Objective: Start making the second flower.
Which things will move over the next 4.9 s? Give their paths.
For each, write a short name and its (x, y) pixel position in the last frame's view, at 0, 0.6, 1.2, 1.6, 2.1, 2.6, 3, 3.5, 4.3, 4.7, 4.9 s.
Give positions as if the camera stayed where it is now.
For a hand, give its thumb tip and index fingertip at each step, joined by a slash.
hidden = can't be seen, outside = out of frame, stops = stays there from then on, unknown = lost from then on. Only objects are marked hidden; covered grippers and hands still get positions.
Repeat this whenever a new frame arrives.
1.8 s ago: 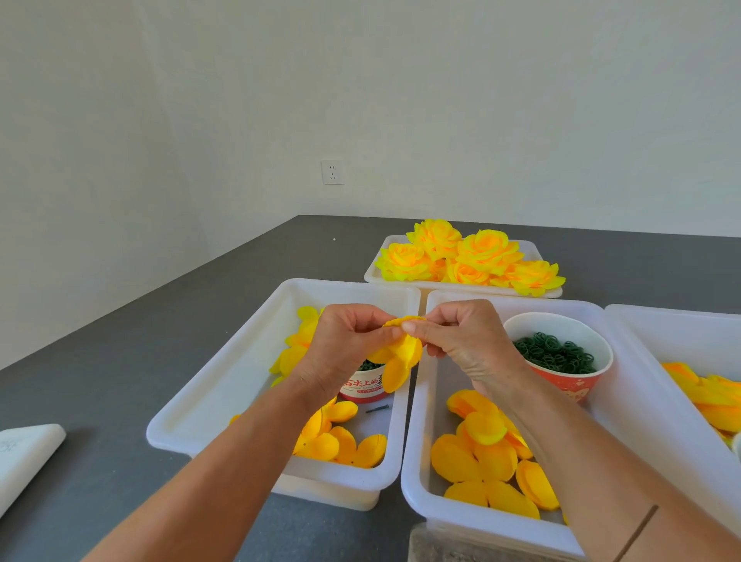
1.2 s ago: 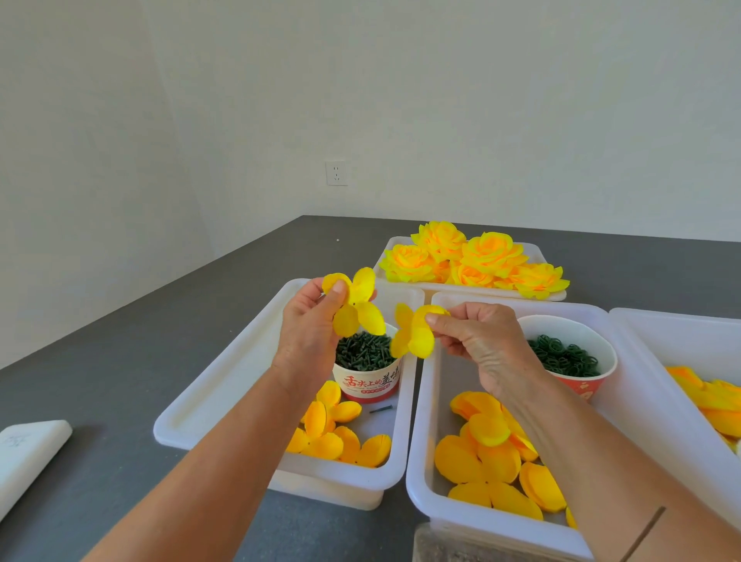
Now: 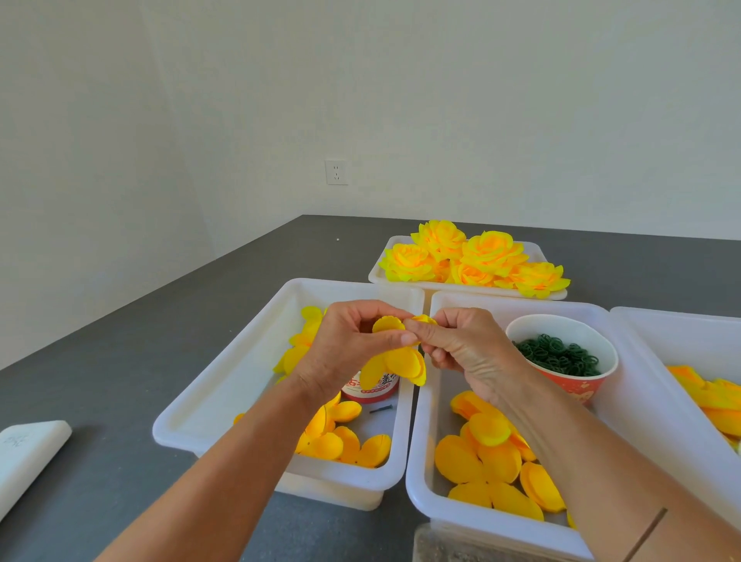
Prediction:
small yellow four-petal piece: (413, 351) (384, 338) (389, 361) (385, 338) (401, 353) (390, 336) (394, 314) (397, 311) (412, 318) stops
small yellow four-petal piece: (387, 352) (326, 344) (293, 426) (293, 426) (293, 426) hidden hidden hidden hidden hidden hidden
left hand: (415, 336)/(415, 320) (341, 313)/(352, 319) (366, 332)/(359, 313) (399, 318)/(407, 313) (412, 344)/(405, 326) (404, 329)/(402, 327) (374, 298)/(377, 303) (369, 299)/(365, 300) (397, 321)/(386, 329) (396, 321)/(383, 326) (394, 319)/(379, 325)
right hand: (402, 322)/(420, 337) (406, 331)/(404, 335) (391, 346)/(402, 346) (403, 325)/(403, 322) (404, 328)/(416, 339) (402, 330)/(396, 337) (422, 317)/(423, 322) (425, 320)/(429, 315) (431, 305)/(435, 307) (440, 303)/(446, 303) (444, 301)/(439, 293)

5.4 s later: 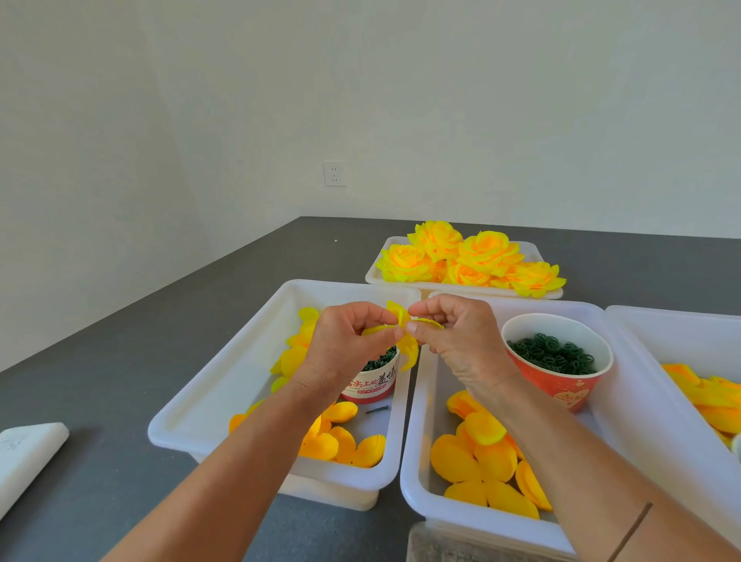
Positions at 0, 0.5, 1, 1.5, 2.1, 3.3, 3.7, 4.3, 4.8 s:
small yellow four-petal piece: (405, 333) (412, 321) (403, 341) (431, 320) (414, 313) (330, 414) stops
yellow rounded four-petal piece: (482, 421) (482, 421) (482, 421) (482, 421) (482, 421) (482, 421) (482, 421) (493, 421) (510, 360)
left hand: (402, 326)/(399, 322) (384, 318)/(394, 323) (402, 328)/(402, 335) (366, 297)/(370, 311) (371, 309)/(369, 300) (286, 351)/(291, 350) (337, 399)/(321, 371) (455, 316)/(440, 316) (501, 299)/(482, 332)
right hand: (405, 323)/(406, 309) (441, 302)/(434, 305) (413, 317)/(412, 321) (438, 307)/(441, 327) (418, 316)/(418, 302) (339, 370)/(358, 393) (400, 330)/(389, 339) (502, 453)/(500, 419) (528, 355)/(529, 371)

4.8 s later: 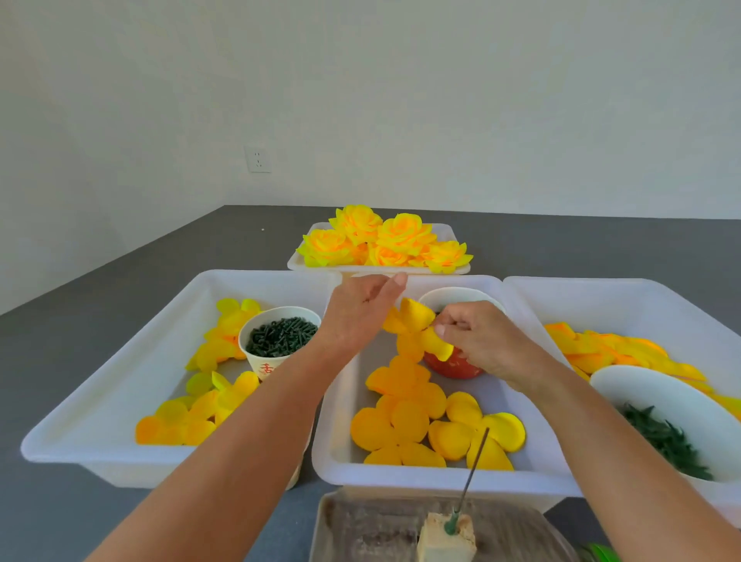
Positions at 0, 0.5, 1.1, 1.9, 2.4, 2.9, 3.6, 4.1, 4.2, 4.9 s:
yellow rounded four-petal piece: (415, 330) (412, 303) (416, 318) (420, 320) (431, 322) (415, 313) (368, 270) (398, 295) (402, 298) (436, 323)
yellow-green rounded four-petal piece: hidden hidden hidden hidden hidden (448, 294) (462, 316) (428, 431) stops
left hand: (407, 275)/(393, 308) (405, 293)/(406, 285) (422, 310)/(416, 302) (427, 306)/(424, 293) (433, 315)/(410, 301) (400, 300)/(407, 304) (342, 266)/(349, 276) (380, 286)/(380, 297) (387, 290)/(384, 299) (427, 288)/(418, 301)
right hand: (434, 325)/(434, 339) (439, 297)/(430, 300) (437, 295)/(427, 302) (439, 293)/(425, 294) (434, 298)/(433, 305) (440, 299)/(448, 295) (445, 289)/(446, 297) (402, 348)/(415, 314) (407, 346)/(404, 301) (425, 302)/(443, 317)

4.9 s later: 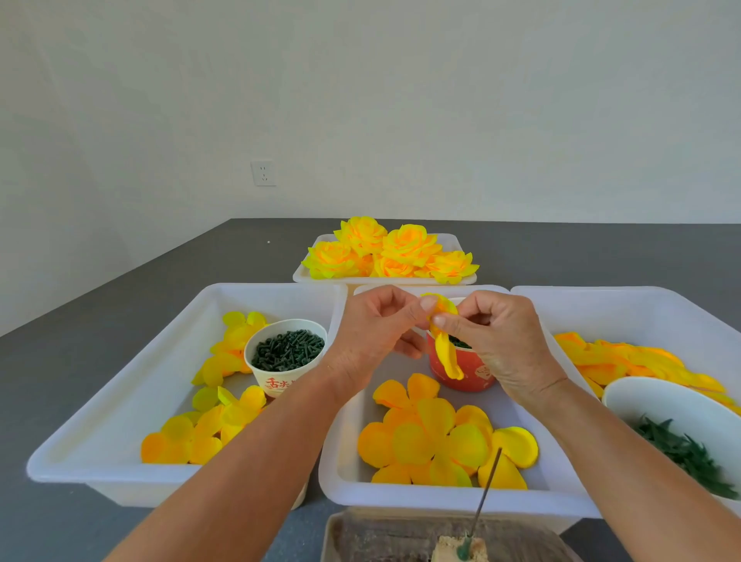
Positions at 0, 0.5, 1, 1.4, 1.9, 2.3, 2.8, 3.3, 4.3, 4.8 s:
yellow rounded four-petal piece: (443, 335) (428, 331) (401, 302) (390, 290) (395, 291) (410, 334) (406, 385) (388, 383) stops
yellow-green rounded four-petal piece: hidden (448, 308) (467, 307) (461, 319) (444, 399) (476, 446) stops
left hand: (433, 300)/(424, 312) (424, 310)/(423, 314) (388, 303)/(387, 301) (377, 292)/(373, 290) (379, 290)/(371, 280) (385, 316)/(400, 316) (404, 338)/(402, 342) (456, 285)/(457, 296) (536, 314)/(535, 324) (543, 312)/(540, 322)
right hand: (431, 314)/(450, 328) (435, 315)/(443, 326) (473, 292)/(483, 296) (462, 293)/(475, 302) (416, 384)/(429, 383) (406, 398)/(414, 414) (448, 354)/(459, 373) (570, 334)/(568, 343) (655, 360)/(652, 352) (588, 369)/(571, 339)

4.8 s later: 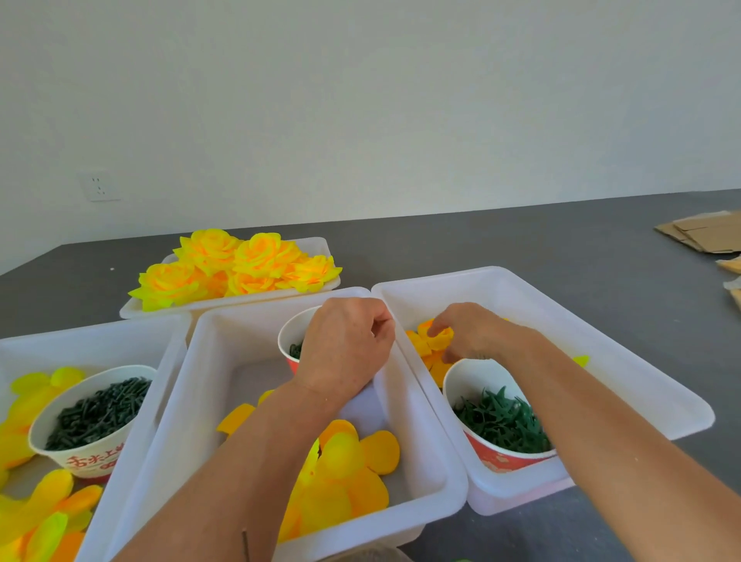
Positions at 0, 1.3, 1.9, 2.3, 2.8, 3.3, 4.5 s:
yellow pointed four-petal piece: hidden hidden (483, 280) (374, 315) (379, 310) (377, 314) (345, 285)
left hand: (384, 311)/(386, 321) (379, 314)/(383, 325) (378, 312)/(381, 321) (378, 284)/(374, 296) (385, 293)/(382, 290) (380, 291)/(372, 288) (329, 271)/(319, 282)
right hand: (444, 354)/(429, 327) (487, 350)/(499, 339) (507, 274)/(505, 265) (386, 306)/(385, 291) (395, 293)/(388, 296) (388, 292)/(390, 305) (439, 279)/(438, 279)

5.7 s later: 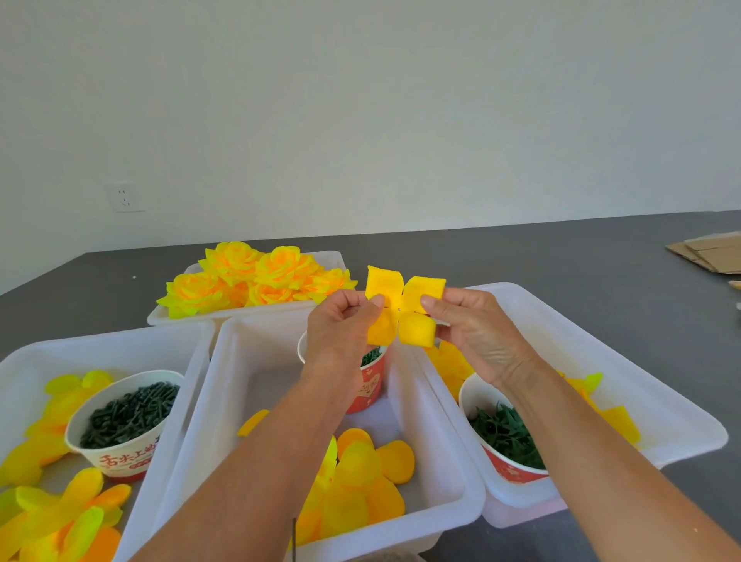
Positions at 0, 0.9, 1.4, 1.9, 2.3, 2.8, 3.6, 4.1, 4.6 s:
yellow pointed four-petal piece: (402, 309) (399, 314) (378, 304) (359, 301) (382, 317) (385, 322) (386, 315) (395, 310) (406, 327)
yellow-green pointed four-petal piece: hidden (427, 293) (433, 308) (434, 303) (430, 320) (405, 290) hidden hidden hidden
left hand: (381, 297)/(374, 307) (386, 294)/(381, 289) (372, 283)/(379, 281) (343, 279)/(356, 272) (383, 299)/(384, 298) (380, 302)/(380, 298) (375, 295)/(375, 299) (373, 298)/(370, 309) (402, 303)/(395, 290)
right hand: (420, 301)/(404, 297) (429, 296)/(416, 301) (444, 284)/(441, 296) (446, 291)/(451, 292) (426, 295)/(432, 294) (421, 285)/(407, 303) (454, 340)/(474, 341) (413, 305)/(410, 321) (409, 312)/(409, 312)

